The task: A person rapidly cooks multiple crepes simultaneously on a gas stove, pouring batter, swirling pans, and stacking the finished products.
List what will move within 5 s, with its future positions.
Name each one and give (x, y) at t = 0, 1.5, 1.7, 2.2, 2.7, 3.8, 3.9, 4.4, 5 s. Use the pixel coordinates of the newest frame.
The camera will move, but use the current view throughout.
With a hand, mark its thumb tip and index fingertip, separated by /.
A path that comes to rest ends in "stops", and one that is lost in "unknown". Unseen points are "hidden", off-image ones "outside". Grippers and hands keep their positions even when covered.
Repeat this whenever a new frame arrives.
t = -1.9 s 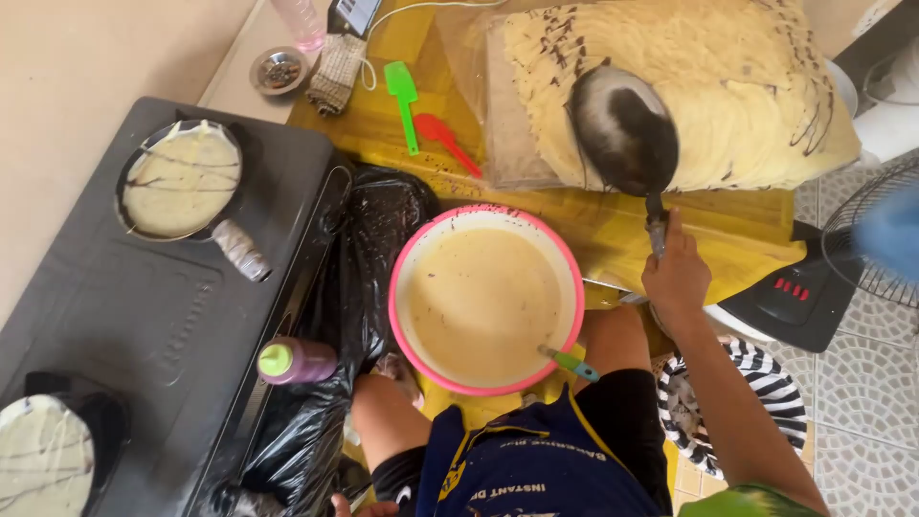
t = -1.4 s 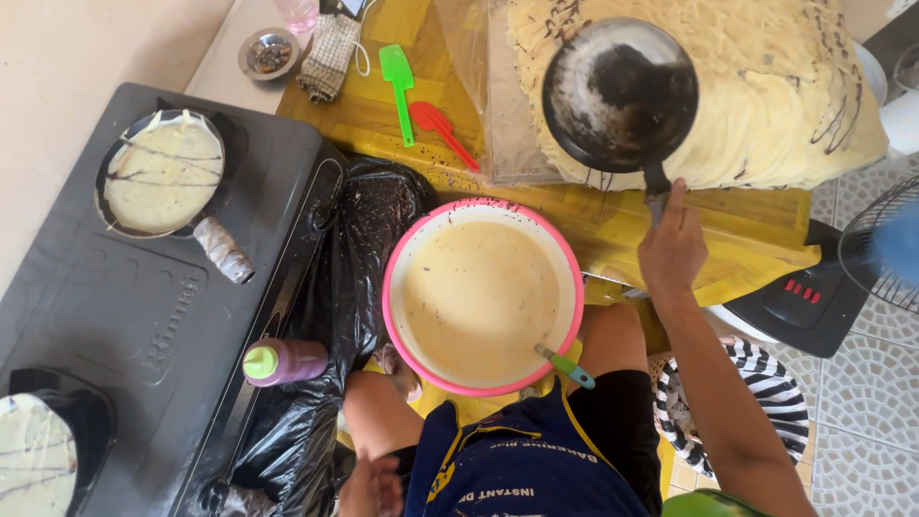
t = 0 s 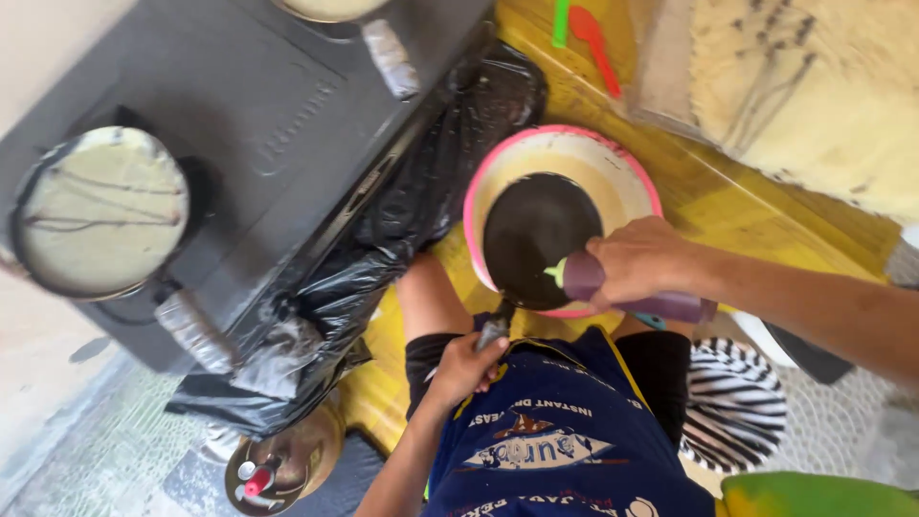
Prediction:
small black frying pan with wrapped handle: (541, 241) (382, 188) (518, 209) (568, 203) (572, 196) (617, 203) (618, 226) (625, 215) (653, 226)
squeeze bottle of chocolate sauce with green cap: (632, 287) hidden (370, 215) stops
metal ladle with green handle: (642, 316) (642, 316) (615, 297) (697, 246) (681, 233) (701, 216) (707, 215) (756, 204) (767, 192)
left hand: (502, 343)/(494, 359) (422, 361)/(413, 348) (487, 328)/(479, 339) (514, 281)/(486, 289) (524, 261)/(517, 287) (557, 254)/(554, 285) (563, 253)/(553, 284) (561, 310)/(550, 324) (569, 317)/(563, 334)
right hand: (591, 305)/(604, 256) (547, 269)/(552, 264) (629, 308)/(633, 307) (751, 273)/(747, 268) (723, 279)/(726, 248) (742, 273)/(744, 236) (744, 274)/(750, 239) (781, 280)/(790, 244) (782, 265)/(794, 231)

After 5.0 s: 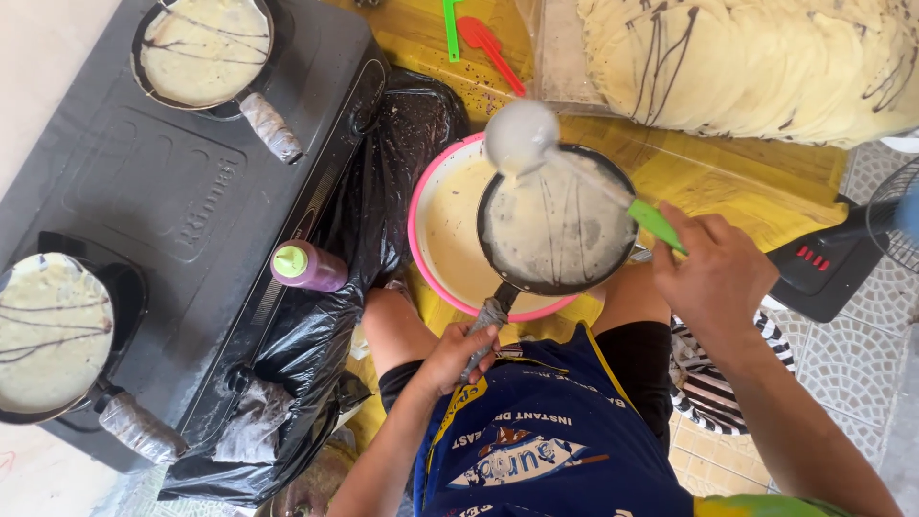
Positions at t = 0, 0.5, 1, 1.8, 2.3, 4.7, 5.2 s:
small black frying pan with wrapped handle: (557, 220) (486, 213) (493, 219) (414, 177) (196, 66) (213, 51) (213, 51)
small black frying pan with wrapped handle: (202, 49) (202, 49) (202, 49) (146, 48) outside hidden hidden
metal ladle with green handle: (596, 180) (594, 255) (564, 286) (560, 293) stops
thin crepe with chocolate stripes: (204, 49) (204, 49) (204, 49) (141, 47) outside (600, 13) outside
left hand: (494, 329)/(495, 346) (436, 303)/(407, 308) (434, 301)/(410, 308) (404, 285)/(412, 306) (242, 136)/(271, 152) unknown
right hand: (673, 237)/(672, 201) (628, 280)/(635, 275) (590, 301)/(585, 294) (206, 106)/(211, 126) (491, 101)/(464, 107) outside outside

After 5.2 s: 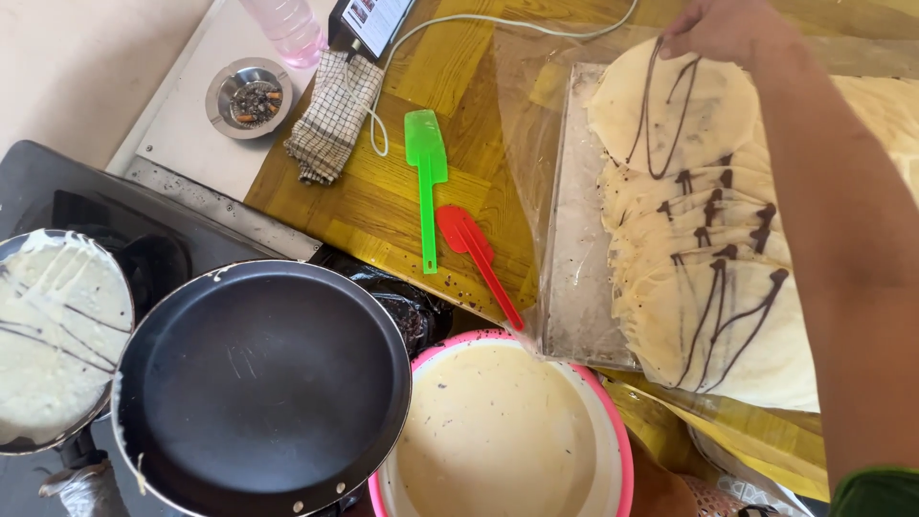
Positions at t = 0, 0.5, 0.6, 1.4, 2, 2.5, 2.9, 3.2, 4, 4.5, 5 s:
small black frying pan with wrapped handle: hidden outside outside outside outside outside outside outside (489, 473) (465, 463) (513, 461)
thin crepe with chocolate stripes: (671, 109) (689, 122) stops
right hand: (666, 56)/(666, 42) (514, 490)/(481, 440) outside/(423, 475) outside outside outside outside outside outside outside outside

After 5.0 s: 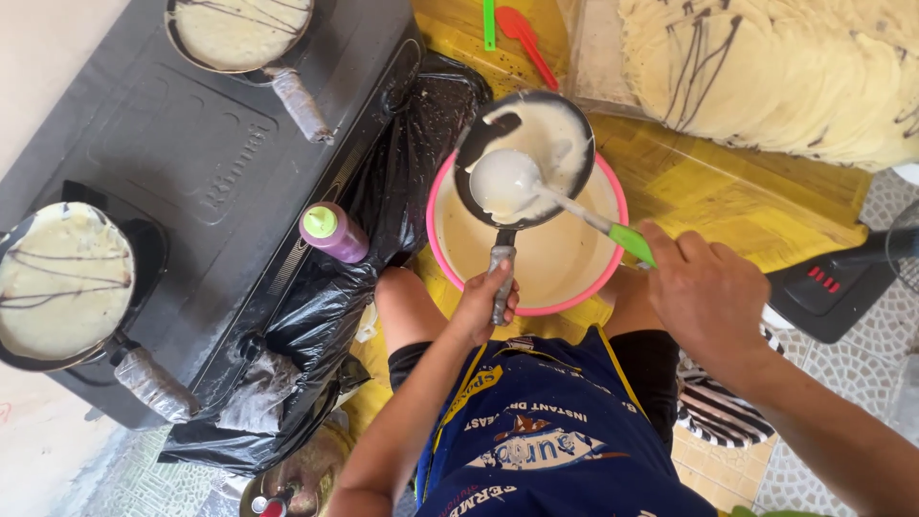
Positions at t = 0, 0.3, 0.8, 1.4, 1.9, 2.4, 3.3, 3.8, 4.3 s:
small black frying pan with wrapped handle: (524, 159) (547, 213) (559, 197) (535, 195) (535, 215) (482, 202) (67, 260) (65, 290) (65, 290)
small black frying pan with wrapped handle: (63, 284) (63, 284) (63, 284) (63, 284) (63, 284) (63, 284) (156, 133) (559, 147) (728, 105)
metal ladle with green handle: (582, 214) (608, 200) (656, 187) (598, 265) (558, 292) (580, 298) stops
left hand: (503, 262)/(513, 287) (514, 256)/(504, 286) (507, 296)/(500, 312) (471, 266)/(437, 275) (455, 287)/(441, 293) (387, 324)/(378, 319) (104, 332)/(149, 335) (159, 381)/(165, 371) (271, 365)/(326, 361)
right hand: (669, 256)/(649, 218) (672, 255)/(672, 216) (716, 267)/(723, 223) (634, 289)/(639, 280) (575, 277)/(593, 298) (339, 328)/(340, 306) (310, 221)/(289, 238) (643, 273)/(598, 248) (742, 235)/(776, 192)

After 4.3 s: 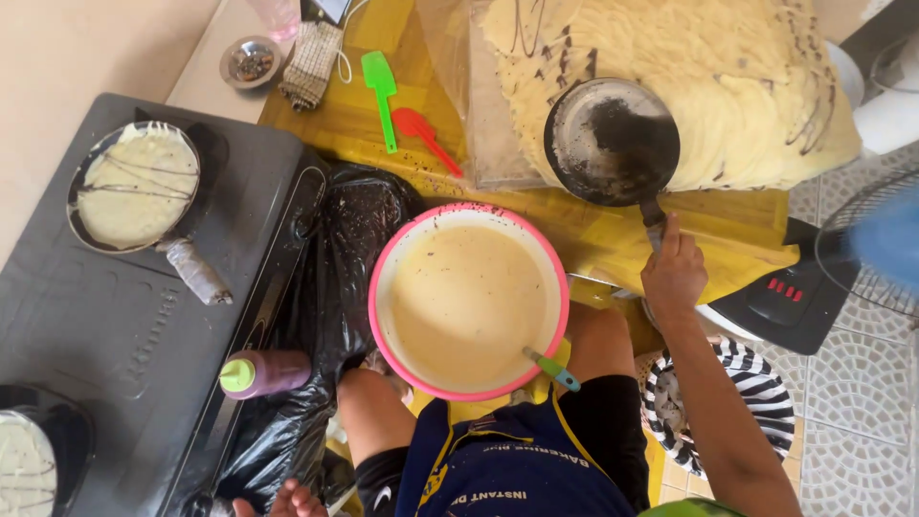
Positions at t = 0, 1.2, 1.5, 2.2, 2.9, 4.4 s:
small black frying pan with wrapped handle: (612, 141) (67, 516) (264, 384) (479, 302) outside (448, 266)
squeeze bottle of chocolate sauce with green cap: (266, 373) (253, 382) (358, 316) (563, 301) (241, 366) (262, 372)
metal ladle with green handle: (546, 365) (546, 365) (546, 365) (546, 365) (546, 365) (502, 302)
left hand: (235, 500)/(292, 480) outside outside (455, 425)/(449, 445) outside (411, 354)/(413, 375)
right hand: (661, 256)/(674, 213) (243, 433)/(248, 356) (321, 342)/(349, 276) (532, 327)/(554, 279) (239, 401)/(229, 347) (595, 311)/(584, 279)

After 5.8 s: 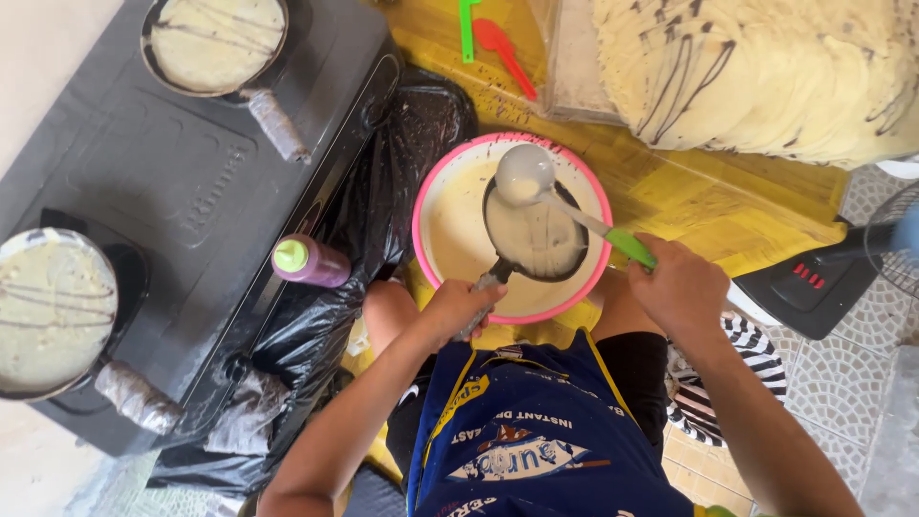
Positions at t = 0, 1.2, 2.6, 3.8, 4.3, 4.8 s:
small black frying pan with wrapped handle: (215, 37) (215, 37) outside outside outside (88, 296)
small black frying pan with wrapped handle: (536, 227) (522, 213) (215, 50) (219, 40) stops
metal ladle with green handle: (586, 221) (560, 299) (565, 311) stops
left hand: (501, 290)/(487, 311) (426, 301)/(422, 306) (266, 144)/(290, 166) unknown
right hand: (634, 265)/(639, 240) (599, 306)/(600, 309) (330, 17)/(305, 33) (712, 30)/outside (658, 44)/(674, 29) (335, 263)/(342, 228)

